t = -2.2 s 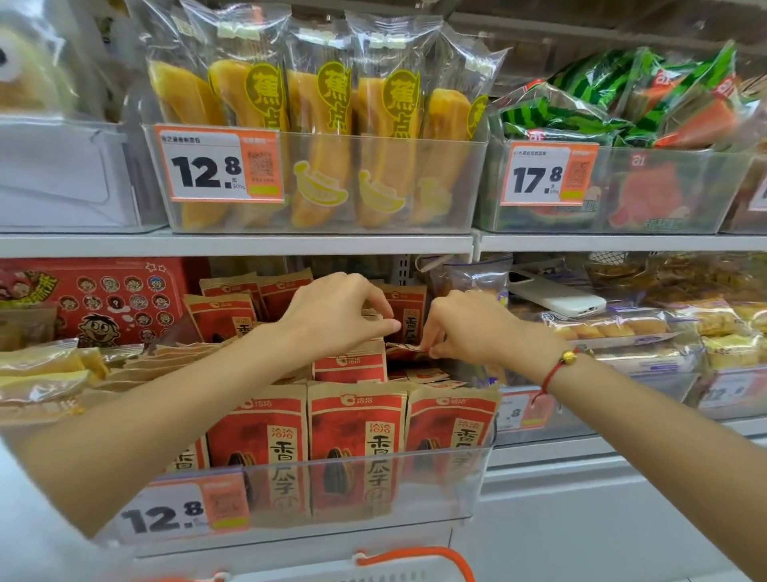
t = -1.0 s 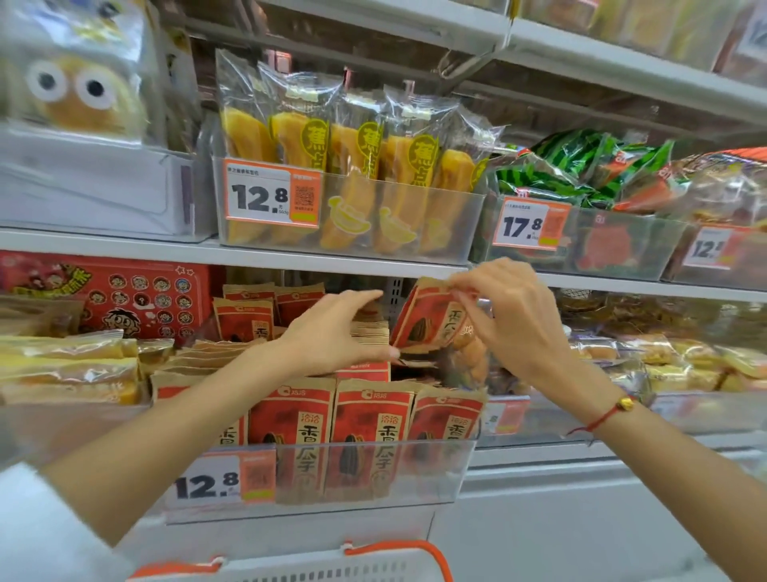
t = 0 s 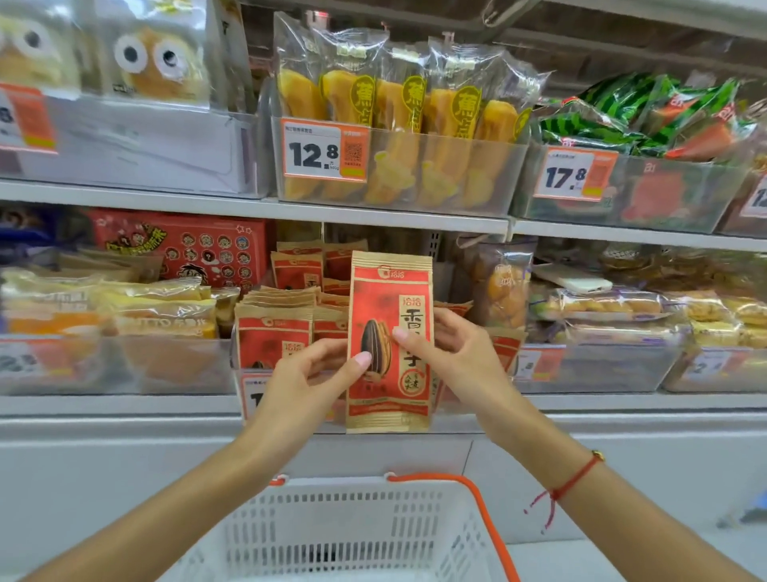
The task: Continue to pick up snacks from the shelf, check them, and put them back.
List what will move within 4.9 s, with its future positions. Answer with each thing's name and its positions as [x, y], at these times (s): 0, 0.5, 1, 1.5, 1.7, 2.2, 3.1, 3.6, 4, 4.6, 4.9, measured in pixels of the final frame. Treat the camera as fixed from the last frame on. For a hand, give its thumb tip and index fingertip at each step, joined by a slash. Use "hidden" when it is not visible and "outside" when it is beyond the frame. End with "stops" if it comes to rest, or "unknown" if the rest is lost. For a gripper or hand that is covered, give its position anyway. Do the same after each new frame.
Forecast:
red and tan sunflower seed packet: [391, 342] [401, 357] [381, 336] [374, 321] [397, 344] [384, 344] [419, 337] [381, 303] [366, 294] [381, 294] [434, 234]
left hand: [369, 357]/[374, 344] [376, 367]/[381, 358] [359, 350]/[362, 333] [354, 337]/[358, 322] [374, 359]/[381, 337] [425, 390]/[373, 313] [377, 362]/[390, 316] [354, 332]/[361, 299] [349, 324]/[343, 296] [360, 313]/[357, 282] [420, 260]/[414, 235]
right hand: [397, 320]/[401, 303] [428, 306]/[426, 301] [403, 330]/[397, 319] [391, 353]/[384, 323] [423, 309]/[414, 304] [386, 320]/[387, 298] [450, 280]/[465, 289] [408, 325]/[421, 281] [376, 360]/[408, 275] [443, 301]/[396, 311] [475, 269]/[461, 240]

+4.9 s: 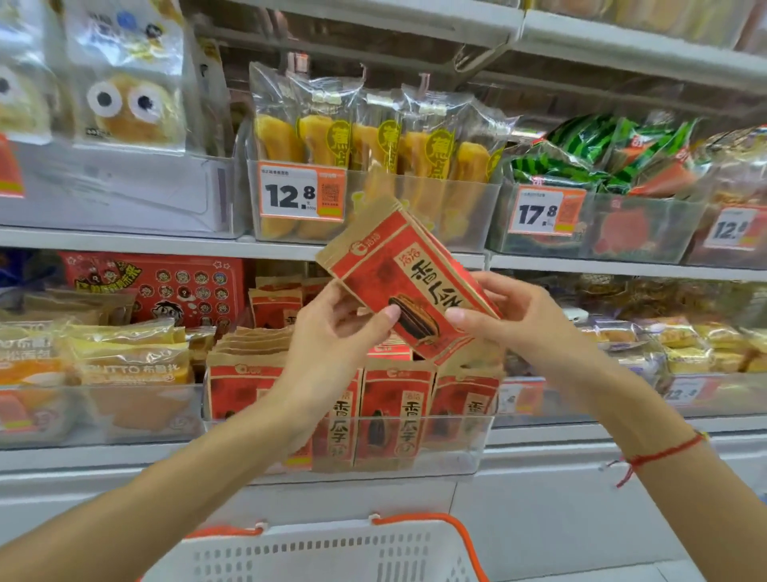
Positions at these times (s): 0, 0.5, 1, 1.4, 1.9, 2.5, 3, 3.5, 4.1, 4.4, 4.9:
red and tan sunflower seed packet: [407, 282] [428, 296] [426, 307] [431, 325] [415, 293] stops
left hand: [394, 308]/[389, 282] [411, 285]/[417, 278] [408, 289]/[415, 288] [421, 308]/[422, 308] [449, 334]/[438, 333] [476, 350]/[466, 355] [430, 317]/[427, 312] [389, 326]/[377, 316] [331, 359]/[324, 311] [265, 292]/[281, 297] [264, 298]/[278, 288]
right hand: [448, 319]/[435, 287] [442, 310]/[440, 289] [441, 305]/[447, 300] [442, 307]/[424, 306] [459, 364]/[454, 360] [445, 306]/[448, 309] [437, 358]/[432, 300] [429, 357]/[425, 313] [374, 360]/[355, 330] [342, 304]/[334, 304] [332, 315]/[315, 310]

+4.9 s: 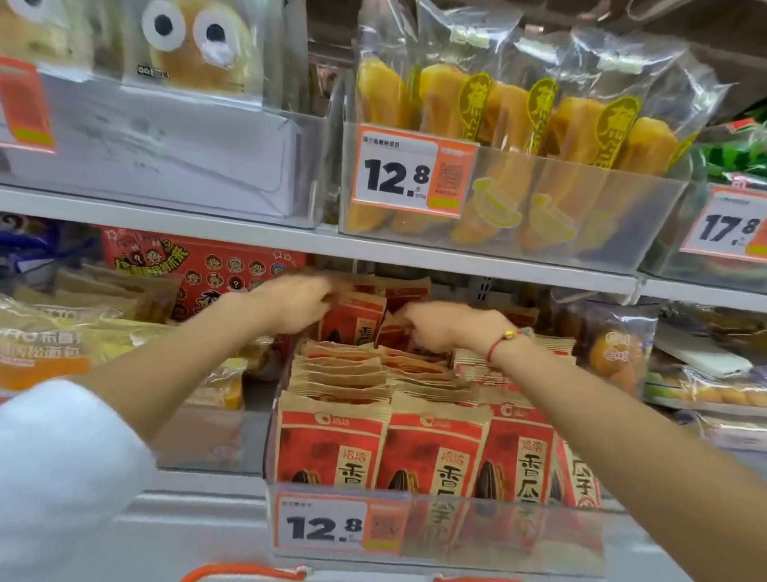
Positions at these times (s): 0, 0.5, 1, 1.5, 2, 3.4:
clear plastic bin of sunflower seed packets: [441, 504] [441, 504] [441, 504] [440, 490] [440, 447] [436, 441]
left hand: [331, 302]/[346, 289] [327, 301]/[327, 296] [395, 484]/[357, 326] [381, 476]/[354, 422] [372, 450]/[331, 437] [370, 436]/[362, 364]
right hand: [411, 330]/[387, 320] [409, 343]/[385, 330] [410, 391]/[409, 328] [506, 514]/[511, 470] [537, 479]/[538, 466] [523, 484]/[498, 412]

